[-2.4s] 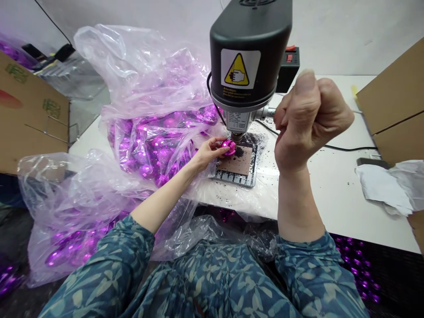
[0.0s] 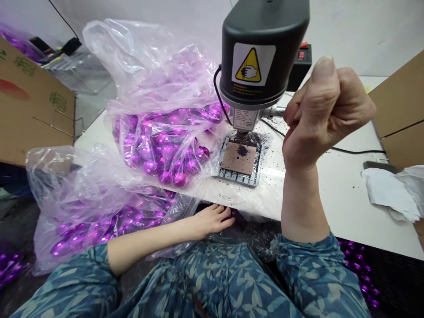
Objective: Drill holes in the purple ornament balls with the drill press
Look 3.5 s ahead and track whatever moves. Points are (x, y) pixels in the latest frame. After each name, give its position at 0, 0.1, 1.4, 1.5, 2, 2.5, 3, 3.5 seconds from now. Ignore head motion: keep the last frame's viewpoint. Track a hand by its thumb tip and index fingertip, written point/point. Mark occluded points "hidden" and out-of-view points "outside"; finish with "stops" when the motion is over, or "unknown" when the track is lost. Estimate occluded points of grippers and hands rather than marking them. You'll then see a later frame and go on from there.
purple ornament ball: hidden hidden (230, 150) (229, 150) (229, 148) (238, 151) stops
left hand: (227, 234)/(234, 229) (227, 207)/(232, 208) (228, 140)/(227, 143) (227, 141)/(225, 143) (234, 151)/(230, 139) (241, 159)/(238, 143) (241, 162)/(241, 147) (242, 163)/(241, 147)
right hand: (319, 63)/(309, 121) (320, 58)/(309, 120) (321, 75)/(308, 123) (322, 75)/(310, 125) (317, 77)/(307, 125) (318, 80)/(310, 126) (316, 82)/(303, 127) (300, 110)/(291, 149)

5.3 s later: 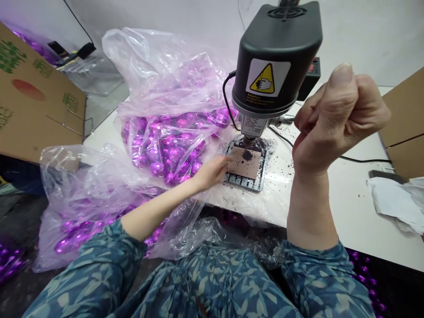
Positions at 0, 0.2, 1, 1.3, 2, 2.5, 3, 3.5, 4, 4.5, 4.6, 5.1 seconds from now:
drill press feed lever: (292, 120) (293, 121) (295, 119) (296, 120) (297, 121) (297, 122) (296, 121) (293, 124) (290, 128) (288, 133) (291, 130) (295, 127)
purple ornament ball: hidden hidden (213, 137) (225, 148) (233, 148) (239, 152) (245, 159) (246, 158) (245, 158) (244, 159) (245, 159) (236, 216)
left hand: (227, 167)/(234, 166) (214, 147)/(220, 147) (208, 145)/(215, 144) (225, 147)/(228, 139) (234, 148)/(232, 139) (242, 159)/(234, 147) (248, 169)/(244, 152) (250, 167)/(244, 152) (250, 167)/(244, 153) (250, 167)/(243, 153) (250, 167)/(244, 153) (240, 227)/(243, 212)
right hand: (339, 72)/(317, 123) (344, 72)/(315, 128) (342, 71)/(309, 134) (341, 72)/(312, 131) (344, 81)/(321, 133) (337, 90)/(318, 133) (337, 90)/(314, 132) (310, 120)/(302, 155) (293, 142)/(292, 165) (281, 154)/(288, 177) (289, 146)/(289, 171) (344, 71)/(317, 114)

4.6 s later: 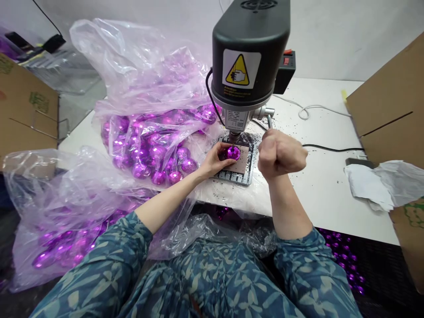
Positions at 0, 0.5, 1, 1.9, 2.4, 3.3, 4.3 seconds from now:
drill press feed lever: (270, 121) (271, 116) (269, 112) (270, 109) (274, 111) (270, 112) (269, 120)
purple ornament ball: (233, 154) (227, 210) hidden hidden hidden hidden hidden
purple ornament ball: hidden hidden hidden (215, 146) (226, 147) (233, 152) (233, 154)
left hand: (238, 161)/(232, 148) (231, 220)/(233, 205) (200, 148)/(207, 146) (213, 143)/(215, 137) (228, 145)/(224, 141) (236, 158)/(232, 147) (236, 158)/(232, 147)
right hand: (267, 136)/(271, 161) (305, 57)/(291, 103) (311, 45)/(288, 105) (302, 60)/(293, 116) (307, 59)/(295, 116) (297, 83)/(287, 130) (265, 140)/(273, 163)

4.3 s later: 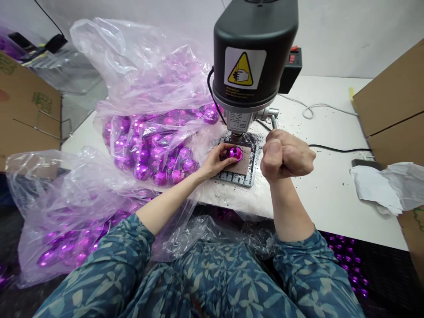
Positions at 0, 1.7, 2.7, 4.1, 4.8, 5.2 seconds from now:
drill press feed lever: (274, 122) (277, 111) (276, 114) (274, 120) (276, 114) (274, 112)
purple ornament ball: hidden hidden (226, 150) (235, 155) (230, 166) (224, 216)
right hand: (270, 144)/(277, 167) (309, 70)/(301, 126) (312, 77)/(303, 126) (277, 136)/(282, 162) (319, 42)/(306, 103) (312, 45)/(299, 107)

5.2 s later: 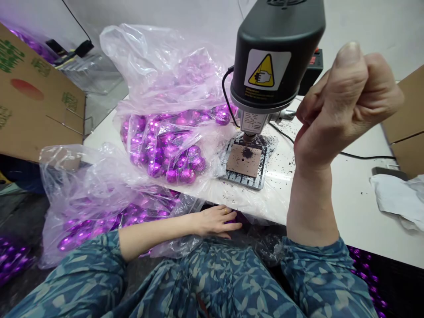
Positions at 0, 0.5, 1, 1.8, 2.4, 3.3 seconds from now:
purple ornament ball: hidden hidden hidden (234, 148) (244, 156) (245, 156)
left hand: (233, 231)/(237, 227) (213, 138)/(215, 137) (217, 123)/(218, 125) (234, 145)/(232, 140) (246, 162)/(243, 148) (246, 164)/(244, 149)
right hand: (346, 48)/(322, 109) (346, 52)/(319, 119) (341, 54)/(320, 121) (341, 72)/(322, 127) (338, 75)/(319, 127) (298, 135)/(298, 164)

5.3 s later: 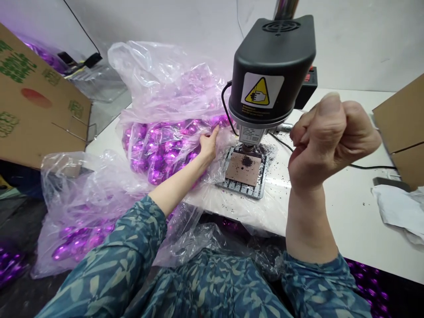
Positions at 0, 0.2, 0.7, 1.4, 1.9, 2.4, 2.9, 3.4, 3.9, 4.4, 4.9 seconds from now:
purple ornament ball: hidden hidden hidden hidden (213, 152) (226, 160) (234, 158) (239, 160) (244, 163) stops
right hand: (322, 92)/(313, 149) (322, 98)/(313, 152) (318, 98)/(313, 152) (321, 107)/(313, 155) (321, 111)/(305, 154) (319, 112)/(310, 156) (321, 116)/(308, 155) (323, 122)/(312, 155) (318, 121)/(310, 158) (333, 94)/(311, 137) (309, 132)/(304, 165)

